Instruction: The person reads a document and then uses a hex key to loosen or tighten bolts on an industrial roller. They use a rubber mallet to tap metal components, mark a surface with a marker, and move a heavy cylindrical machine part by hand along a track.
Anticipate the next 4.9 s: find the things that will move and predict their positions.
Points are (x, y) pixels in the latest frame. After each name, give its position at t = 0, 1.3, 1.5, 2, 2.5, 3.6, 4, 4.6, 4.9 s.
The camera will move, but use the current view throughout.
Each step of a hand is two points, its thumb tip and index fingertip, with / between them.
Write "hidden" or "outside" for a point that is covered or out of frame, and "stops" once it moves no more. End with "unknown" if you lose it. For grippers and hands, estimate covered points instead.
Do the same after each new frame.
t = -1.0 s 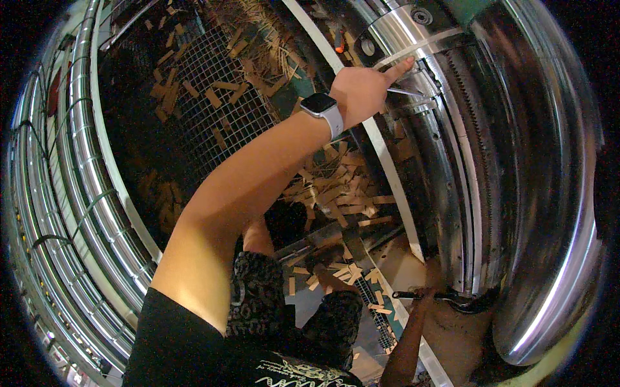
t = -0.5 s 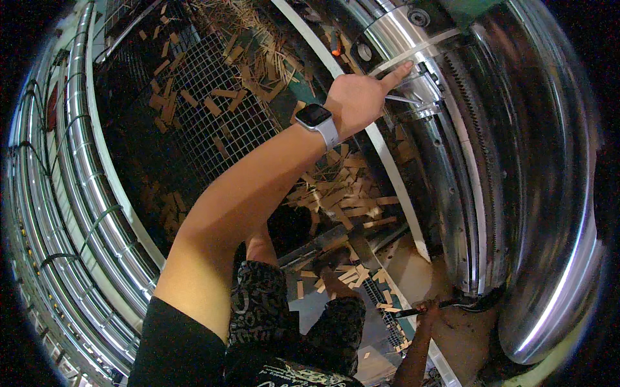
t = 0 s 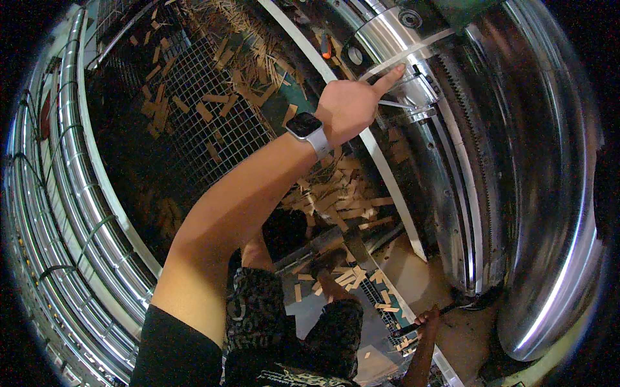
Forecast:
silver hex key: (394, 104) (396, 105) (398, 105) (306, 191) (297, 230) hidden hidden hidden hidden
black hook wrench: (433, 315) (433, 318) (435, 314) (385, 305) (377, 142) (433, 326) (453, 313) (455, 311) (457, 309)
left hand: (372, 102)/(400, 68) (370, 103)/(398, 68) (375, 103)/(401, 68) (300, 205)/(298, 197) (287, 238)/(286, 240) (443, 319)/(442, 318) (462, 305)/(459, 312) (460, 301)/(463, 304) (462, 299)/(464, 304)
right hand: (439, 306)/(432, 315) (439, 307)/(431, 316) (441, 307)/(432, 313) (378, 305)/(377, 307) (368, 140)/(380, 138) (418, 340)/(417, 340) (440, 327)/(439, 329) (448, 326)/(446, 331) (451, 324)/(448, 328)

